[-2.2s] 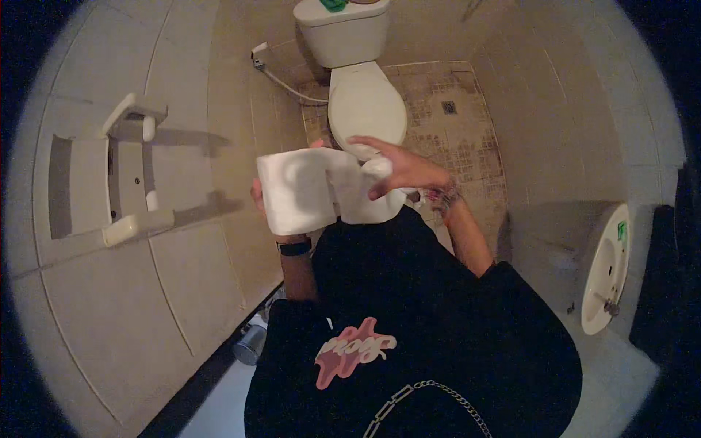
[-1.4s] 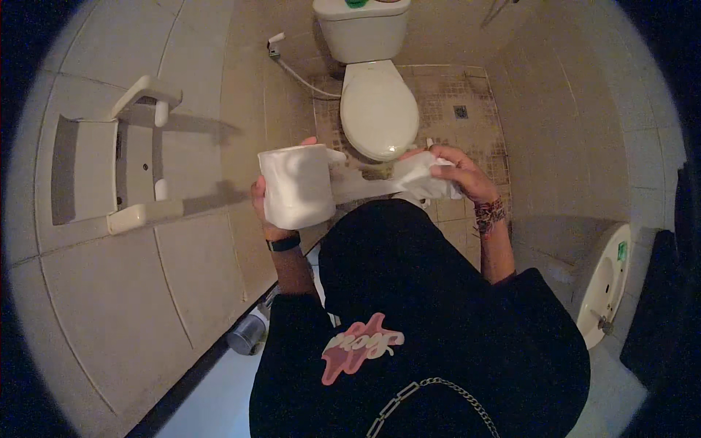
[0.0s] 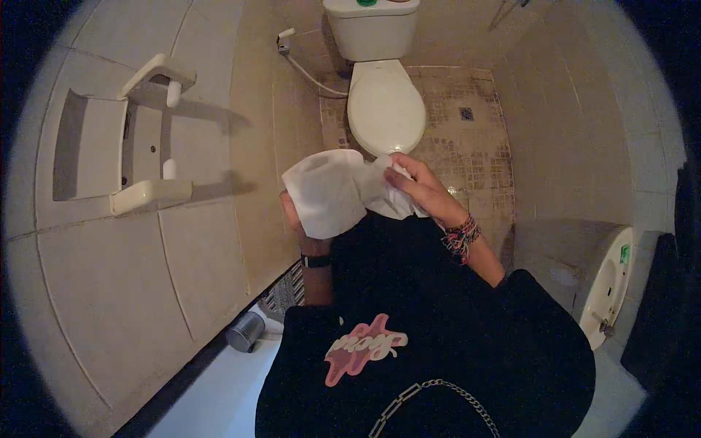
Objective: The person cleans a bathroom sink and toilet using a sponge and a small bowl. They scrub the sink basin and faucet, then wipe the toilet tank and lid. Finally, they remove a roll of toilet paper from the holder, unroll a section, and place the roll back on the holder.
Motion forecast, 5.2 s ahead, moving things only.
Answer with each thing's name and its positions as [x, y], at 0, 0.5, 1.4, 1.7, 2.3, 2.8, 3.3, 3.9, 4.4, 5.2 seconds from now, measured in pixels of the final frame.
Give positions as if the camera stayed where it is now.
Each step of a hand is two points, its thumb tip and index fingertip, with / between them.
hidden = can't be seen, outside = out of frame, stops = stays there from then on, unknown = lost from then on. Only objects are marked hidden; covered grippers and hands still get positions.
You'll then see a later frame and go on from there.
white toilet paper roll: [325, 194] [319, 194] [266, 202] [288, 193] [343, 134] [377, 124] [363, 107] [355, 101] [341, 109] [319, 127]
crumpled wad of toilet paper: [396, 191] [395, 172] [358, 177] [370, 171] [463, 133] [458, 154] [452, 181] [430, 188] [409, 184] [385, 178]
left hand: [283, 194]/[302, 168] [280, 205]/[300, 183] [218, 219]/[237, 175] [229, 207]/[258, 162] [328, 123]/[307, 101] [392, 106]/[345, 78] [357, 90]/[341, 83] [351, 98]/[310, 92] [308, 117]/[310, 100] [263, 136]/[295, 104]
right hand: [383, 173]/[375, 170] [385, 167]/[383, 163] [332, 221]/[316, 190] [347, 202]/[335, 187] [443, 118]/[450, 96] [426, 157]/[424, 140] [437, 176]/[437, 164] [398, 183]/[397, 174] [387, 192]/[389, 179] [369, 168]/[369, 165]

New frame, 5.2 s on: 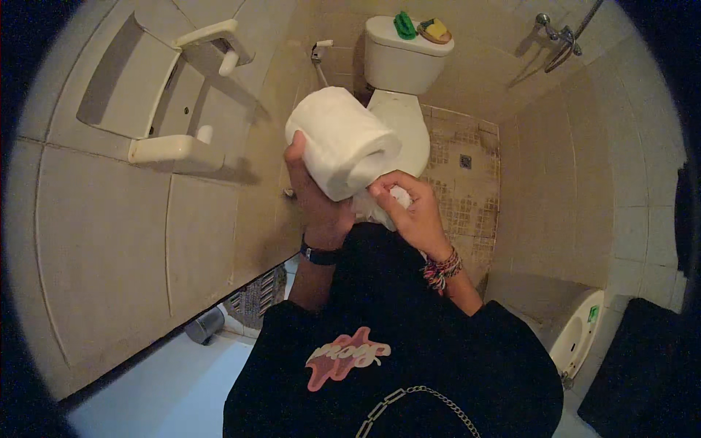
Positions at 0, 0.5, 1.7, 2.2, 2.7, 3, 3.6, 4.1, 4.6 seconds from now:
white toilet paper roll: [343, 142] [315, 156] [308, 174] [354, 193] [330, 197] [326, 205] [317, 196] [304, 192] [299, 200]
crumpled wad of toilet paper: [388, 204] [388, 180] [384, 191] [387, 238] [391, 211] [410, 206] [415, 198] [427, 187] [442, 184]
left hand: [292, 136]/[324, 115] [274, 179]/[311, 146] [362, 212]/[337, 173] [353, 201]/[341, 172] [290, 200]/[319, 178] [277, 197]/[306, 177] [272, 203]/[302, 180] [262, 201]/[292, 175] [258, 206]/[283, 180]
right hand: [376, 191]/[376, 189] [356, 196]/[406, 136] [377, 206]/[379, 180] [389, 207]/[381, 186] [397, 186]/[383, 172] [422, 179]/[405, 168] [432, 173]/[417, 165] [448, 162]/[429, 157] [454, 163]/[449, 151]

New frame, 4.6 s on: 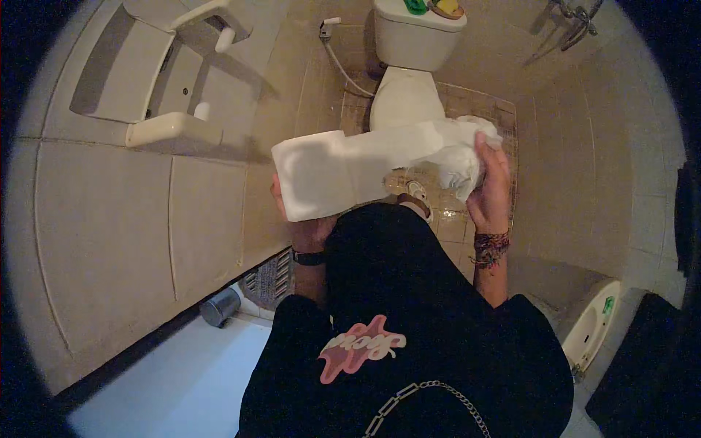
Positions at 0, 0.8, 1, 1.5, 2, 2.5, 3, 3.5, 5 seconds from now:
white toilet paper roll: [314, 176] [389, 195] [391, 196] [392, 193] [389, 197] [369, 178] [355, 166] [339, 183] [331, 189]
crumpled wad of toilet paper: [466, 159] [450, 173] [455, 169] [448, 175] [445, 173] [429, 183] [412, 182] [417, 181] [442, 198]
left hand: [272, 184]/[298, 155] [382, 184]/[379, 161] [385, 181]/[383, 162] [401, 191]/[378, 165] [386, 186]/[380, 166] [326, 170]/[344, 159] [308, 163]/[340, 153] [303, 169]/[333, 148] [291, 184]/[329, 151]
right hand: [478, 136]/[472, 124] [431, 171]/[434, 162] [434, 168]/[439, 158] [436, 178]/[436, 171] [457, 151]/[447, 156] [421, 170]/[416, 162] [408, 163]/[402, 164] [421, 156]/[410, 157] [423, 189]/[424, 179]

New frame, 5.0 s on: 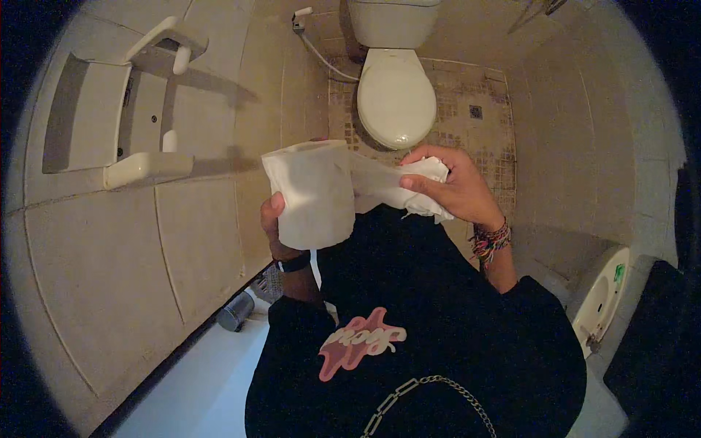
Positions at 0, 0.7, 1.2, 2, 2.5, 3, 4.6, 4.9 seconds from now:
white toilet paper roll: [311, 195] [299, 191] [279, 207] [280, 259] [260, 267] [240, 254] [203, 107] [222, 132]
crumpled wad of toilet paper: [427, 188] [444, 186] [343, 171] [354, 125] [353, 120] [337, 119] [308, 143] [283, 169]
left hand: [268, 198]/[306, 155] [249, 208]/[277, 167] [217, 229]/[239, 178] [250, 319]/[236, 261] [205, 339]/[182, 250] [187, 317]/[170, 238] [259, 109]/[148, 102] [223, 139]/[153, 134]
right hand: [405, 182]/[406, 170] [445, 153]/[427, 156] [314, 162]/[315, 150] [294, 111]/[296, 106] [290, 133]/[297, 115] [282, 121]/[309, 119] [288, 137]/[242, 91] [275, 184]/[233, 136]

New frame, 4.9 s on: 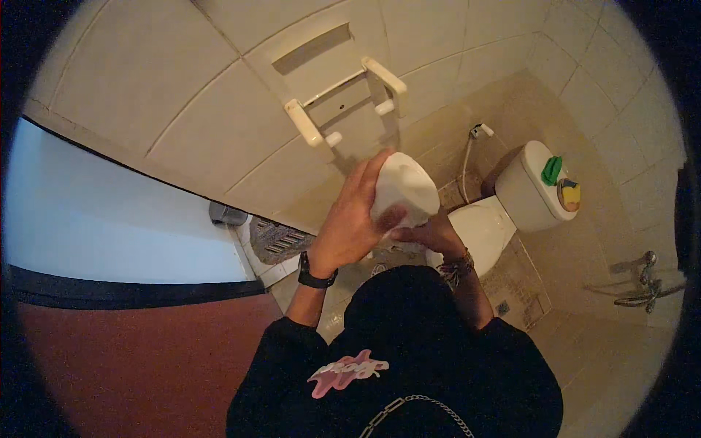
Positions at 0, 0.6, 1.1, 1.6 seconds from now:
white toilet paper roll: [403, 192] [391, 158] [375, 144] [378, 144]
crumpled wad of toilet paper: [398, 232] [365, 220] [360, 196] [372, 196]
left hand: [407, 208]/[384, 151] [306, 167]/[324, 155] [311, 151]/[340, 137] [312, 155]/[331, 139]
right hand: [390, 235]/[398, 185] [401, 168]/[365, 171] [369, 163]/[374, 146] [383, 165]/[376, 150]

